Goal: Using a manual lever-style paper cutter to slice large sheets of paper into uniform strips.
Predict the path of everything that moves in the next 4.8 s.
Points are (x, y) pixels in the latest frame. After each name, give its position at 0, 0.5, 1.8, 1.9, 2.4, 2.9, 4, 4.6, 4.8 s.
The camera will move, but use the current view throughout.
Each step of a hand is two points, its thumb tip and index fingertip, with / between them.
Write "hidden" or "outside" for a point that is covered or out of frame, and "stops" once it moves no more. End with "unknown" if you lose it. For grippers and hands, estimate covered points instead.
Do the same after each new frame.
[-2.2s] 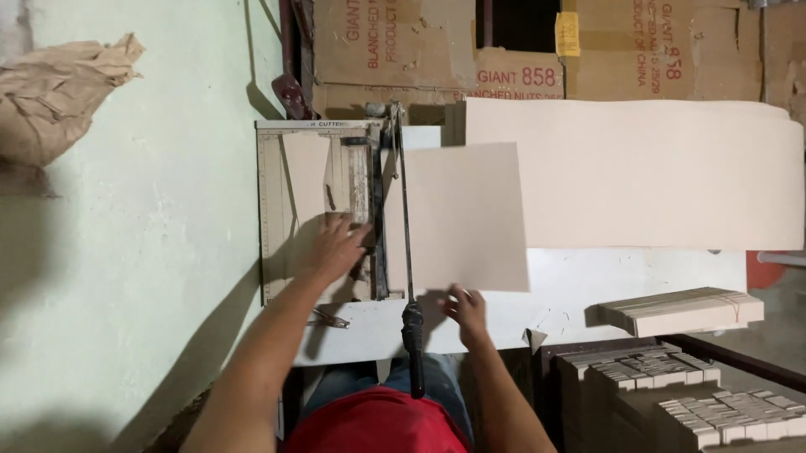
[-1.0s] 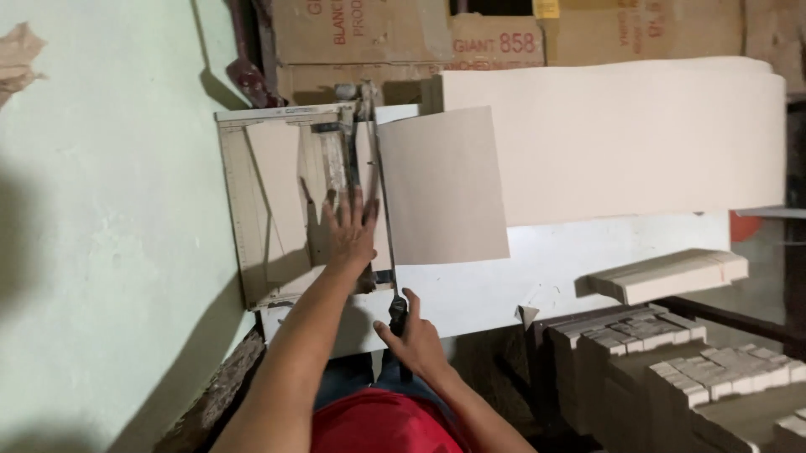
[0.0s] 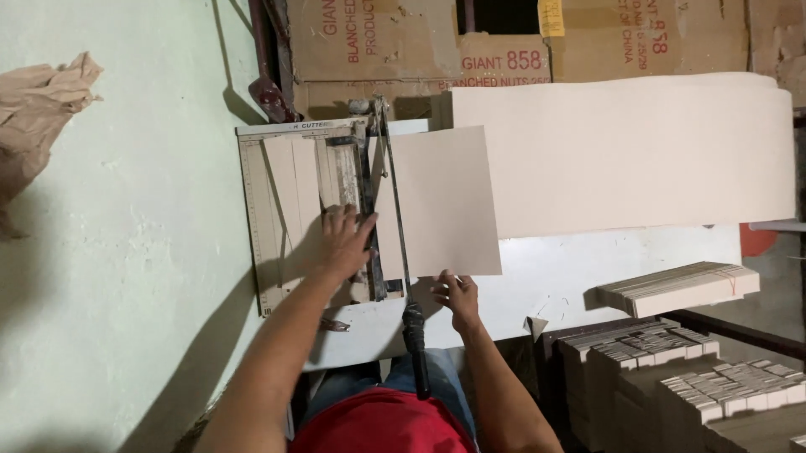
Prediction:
short beige paper sheet: (437, 204) (439, 198) (439, 201) (441, 200) (446, 219) (423, 203) stops
left hand: (374, 249)/(374, 213) (384, 260)/(378, 210) (329, 237)/(315, 204) (328, 219)/(286, 182) (307, 207)/(275, 177) (330, 234)/(298, 201) (367, 242)/(373, 206) (372, 250)/(374, 205) (373, 244)/(392, 211)
right hand: (445, 268)/(443, 270) (399, 314)/(418, 288) (487, 250)/(505, 233) (481, 246)/(506, 226) (488, 263)/(503, 243) (469, 251)/(476, 229) (363, 340)/(405, 294) (396, 334)/(409, 298) (387, 336)/(416, 294)

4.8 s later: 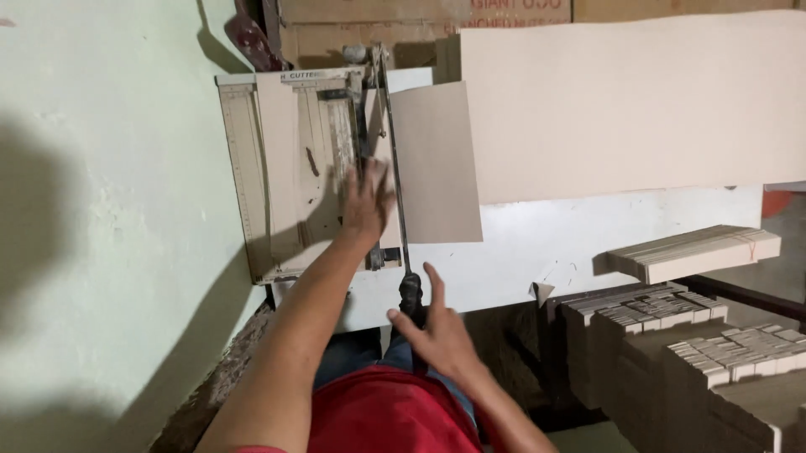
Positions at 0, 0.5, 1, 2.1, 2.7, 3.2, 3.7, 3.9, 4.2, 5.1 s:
short beige paper sheet: (437, 164) (436, 167) (416, 172) (425, 168) (423, 165) (427, 181) (406, 175) (408, 175) (408, 175) (418, 165)
beige paper strip: (383, 170) (290, 175) (276, 172) hidden hidden hidden hidden hidden hidden hidden
beige paper strip: hidden hidden hidden (383, 171) (294, 173) (278, 169) (272, 174) hidden hidden hidden
left hand: (374, 209)/(395, 172) (314, 220)/(319, 217) (354, 212)/(354, 171) (384, 226)/(378, 171) (343, 246)/(348, 246) (320, 233)/(320, 220) (391, 230)/(380, 177) (385, 231)/(379, 177) (386, 232)/(380, 177) (349, 251)/(349, 254)
right hand: (392, 309)/(422, 264) (467, 235)/(485, 212) (457, 238)/(466, 217) (403, 300)/(418, 263) (427, 232)/(461, 218) (450, 238)/(456, 227) (433, 223)/(440, 210) (432, 247)/(445, 222) (393, 307)/(417, 267) (409, 239)/(444, 203)

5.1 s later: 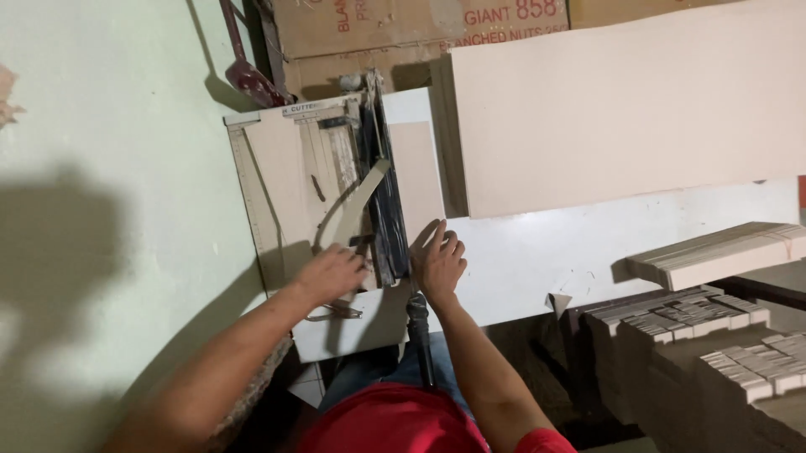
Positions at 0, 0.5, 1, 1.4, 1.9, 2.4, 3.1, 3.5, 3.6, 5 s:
short beige paper sheet: (416, 186) (409, 208) (394, 190) (399, 192) (399, 192) (408, 185) (404, 203) (388, 194) stops
beige paper strip: (353, 214) (280, 200) hidden hidden hidden hidden hidden hidden hidden hidden
beige paper strip: hidden hidden hidden hidden (385, 193) (334, 198) (285, 201) hidden hidden hidden
left hand: (353, 275)/(353, 278) (308, 265)/(310, 269) (378, 245)/(377, 199) (388, 248)/(379, 193) (388, 246)/(379, 193) (381, 266)/(370, 269) (323, 239)/(299, 200) (309, 227)/(270, 195) (325, 223)/(292, 187) (415, 242)/(407, 210)
right hand: (413, 259)/(445, 221) (432, 247)/(439, 230) (411, 225)/(421, 213) (419, 264)/(428, 243) (414, 321)/(423, 282) (425, 238)/(432, 235) (417, 243)/(422, 229) (413, 228)/(411, 214) (412, 227)/(408, 216) (410, 336)/(428, 291)

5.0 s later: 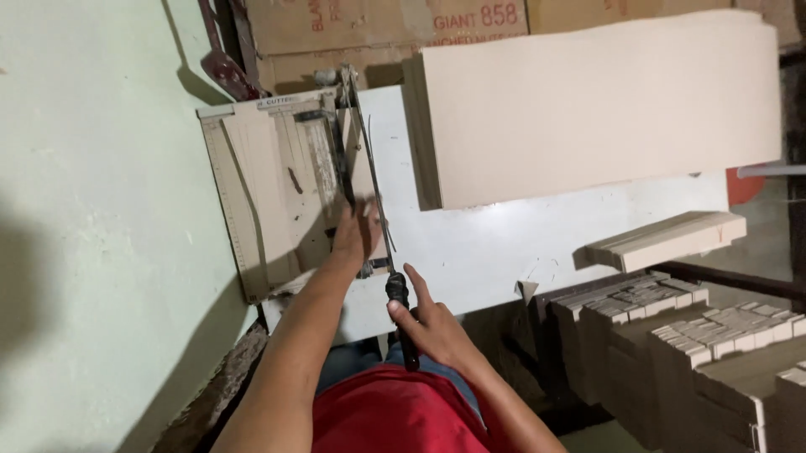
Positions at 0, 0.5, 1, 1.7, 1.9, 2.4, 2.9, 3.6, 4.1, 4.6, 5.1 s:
short beige paper sheet: (365, 180) (266, 183) hidden hidden hidden hidden hidden hidden hidden hidden hidden
long beige paper sheet: (604, 111) (604, 111) (604, 111) (608, 106) (607, 103) (612, 105) (616, 104) (641, 103) (625, 119) (572, 149) (546, 144)
left hand: (392, 229)/(383, 199) (293, 247)/(299, 248) (287, 166)/(231, 154) (454, 188)/(441, 168) (457, 195)/(446, 184) (473, 185)/(452, 179) (472, 170)/(450, 175) (495, 167)/(486, 169) (459, 202)/(459, 203) (339, 248)/(335, 243) (357, 216)/(347, 181)
right hand: (390, 305)/(406, 268) (440, 281)/(453, 266) (475, 279)/(490, 269) (516, 185)/(517, 202) (521, 190)/(514, 200) (527, 188)/(525, 194) (528, 184)/(526, 193) (517, 187)/(513, 192) (546, 205)/(534, 220) (440, 233)/(439, 249) (431, 234)/(425, 240)

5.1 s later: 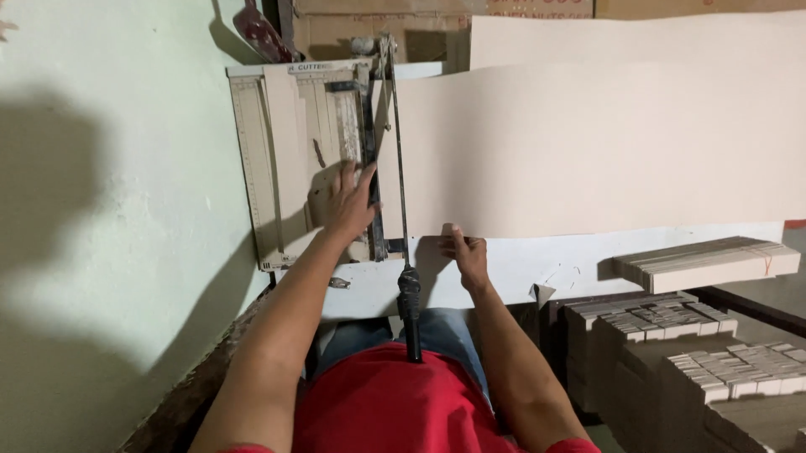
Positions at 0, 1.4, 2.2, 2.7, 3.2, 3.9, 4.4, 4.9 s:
long beige paper sheet: (592, 148) (570, 158) (605, 165) (598, 151) (593, 152) (580, 148) (583, 147) (608, 174)
beige paper strip: hidden (387, 162) (286, 157) hidden hidden hidden hidden hidden
beige paper strip: hidden hidden hidden hidden hidden (365, 188) (271, 168) (270, 172)
left hand: (378, 202)/(373, 164) (395, 189)/(387, 161) (330, 207)/(331, 190) (387, 216)/(379, 161) (382, 219)/(381, 159) (381, 230)/(370, 245) (313, 214)/(311, 197) (305, 201)/(277, 157)
right hand: (453, 228)/(445, 232) (396, 303)/(425, 260) (473, 246)/(475, 256) (447, 230)/(444, 237) (396, 304)/(412, 264) (410, 183)/(408, 172) (415, 214)/(413, 216) (505, 245)/(505, 250)

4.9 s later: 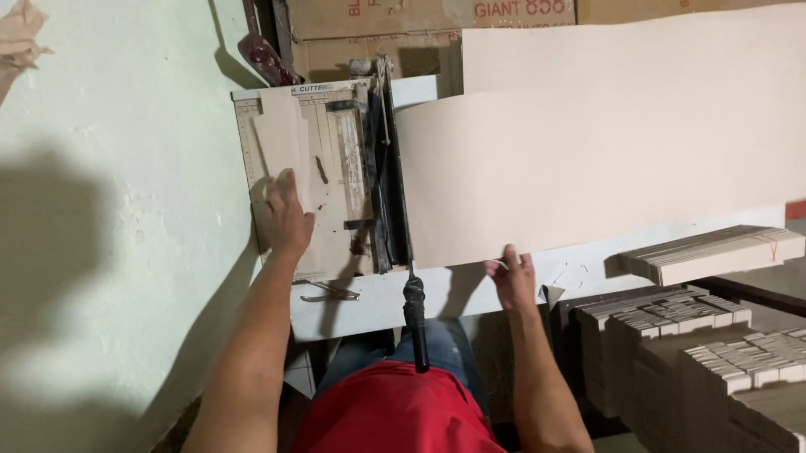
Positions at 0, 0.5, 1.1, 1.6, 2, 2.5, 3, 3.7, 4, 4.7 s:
long beige paper sheet: (604, 166) (585, 159) (574, 158) (574, 158) (574, 158) (590, 171) (569, 154) (575, 154) (575, 154) (577, 147)
beige paper strip: hidden hidden hidden (385, 172) (384, 195) (265, 175) (271, 180) (271, 180) (271, 180) (260, 171)
left hand: (311, 213)/(283, 172) (316, 208)/(288, 166) (387, 222)/(379, 179) (382, 223)/(381, 170) (391, 240)/(388, 234) (312, 217)/(312, 214) (390, 223)/(380, 170) (387, 225)/(381, 170) (394, 203)/(385, 179) (308, 189)/(257, 155)
right hand: (510, 244)/(510, 250) (474, 240)/(474, 246) (454, 247)/(454, 259) (407, 302)/(417, 267) (433, 274)/(427, 266) (496, 246)/(495, 253) (458, 235)/(457, 243) (406, 305)/(418, 270) (398, 302)/(424, 265) (489, 235)/(502, 247)

